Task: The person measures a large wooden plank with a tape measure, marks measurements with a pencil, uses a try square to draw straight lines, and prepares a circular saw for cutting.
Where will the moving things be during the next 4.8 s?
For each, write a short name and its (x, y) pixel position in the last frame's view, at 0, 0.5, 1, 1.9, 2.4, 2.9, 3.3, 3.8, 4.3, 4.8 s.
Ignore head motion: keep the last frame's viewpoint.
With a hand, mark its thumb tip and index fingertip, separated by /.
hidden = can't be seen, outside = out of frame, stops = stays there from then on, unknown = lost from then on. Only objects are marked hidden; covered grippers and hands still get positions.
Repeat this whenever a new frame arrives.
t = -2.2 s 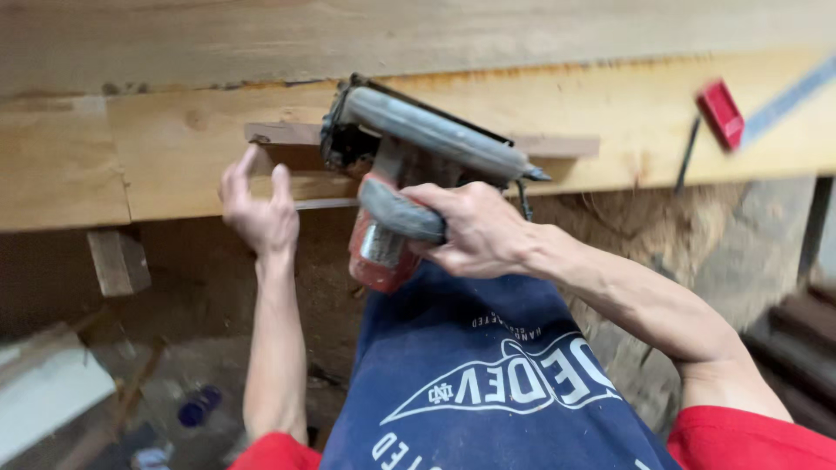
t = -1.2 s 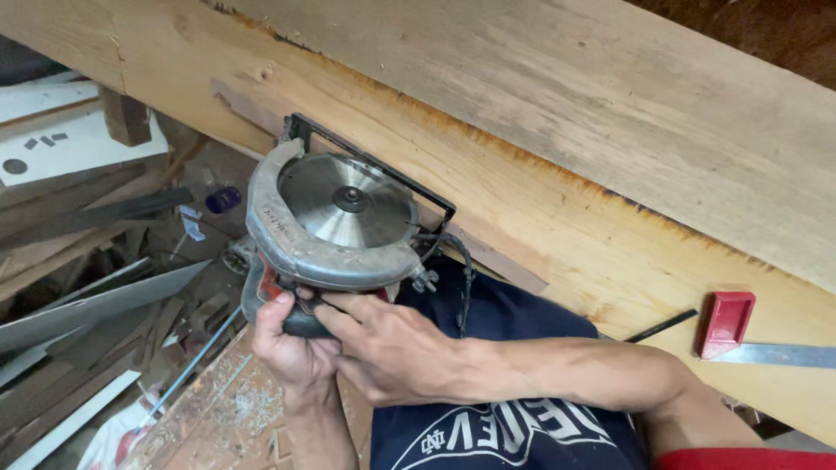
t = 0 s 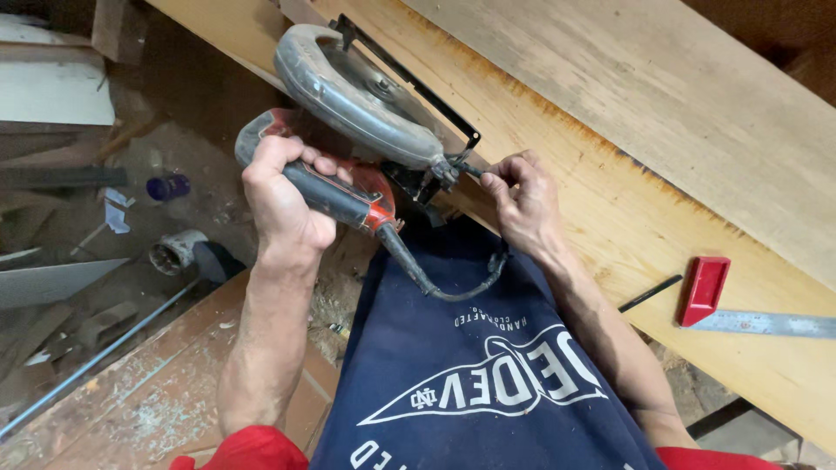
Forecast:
circular saw with grey guard and red body: (353, 131) (345, 151) (352, 156) (362, 148) (381, 130) (381, 128) (379, 131) (355, 151) (381, 126) (397, 118)
left hand: (295, 139)/(298, 147) (301, 152)/(302, 161) (314, 154)/(317, 163) (321, 155)/(323, 165) (324, 153)/(330, 146) (328, 148)/(338, 145) (330, 152)/(335, 142) (308, 163)/(312, 157) (333, 156)/(338, 144) (349, 129)/(346, 109)
right hand: (487, 178)/(493, 179) (468, 191)/(470, 196) (434, 186)/(454, 198) (446, 225)/(429, 216) (446, 191)/(437, 220) (452, 193)/(451, 208) (458, 196)/(456, 204) (454, 198)/(449, 210) (455, 195)/(477, 195) (317, 134)/(301, 54)

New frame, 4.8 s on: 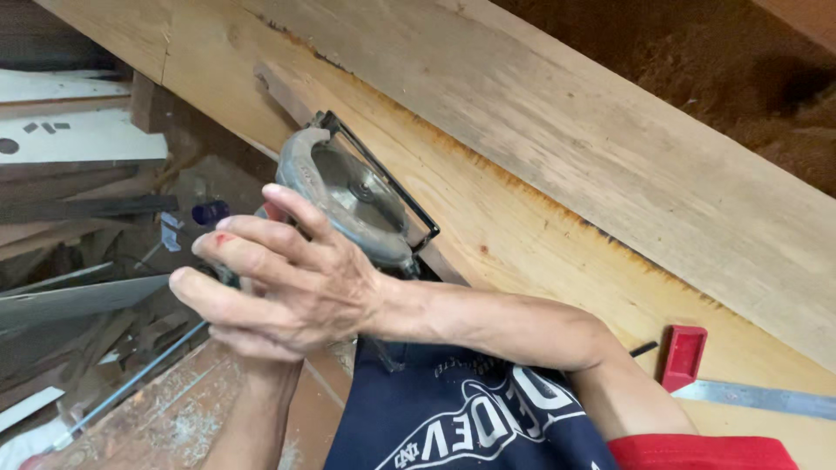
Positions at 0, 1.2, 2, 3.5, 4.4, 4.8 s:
circular saw with grey guard and red body: (337, 209) (309, 223) (274, 205) (326, 366) (359, 304) (358, 304)
left hand: (286, 227)/(288, 204) (293, 224)/(306, 230) (275, 275)/(298, 228) (353, 171)/(359, 145) (340, 237)/(338, 220) (337, 231)/(337, 216)
right hand: (216, 276)/(188, 224) (399, 265)/(404, 247) (268, 275)/(278, 225) (270, 360)/(305, 361) (278, 305)/(306, 295) (277, 304)/(303, 295)

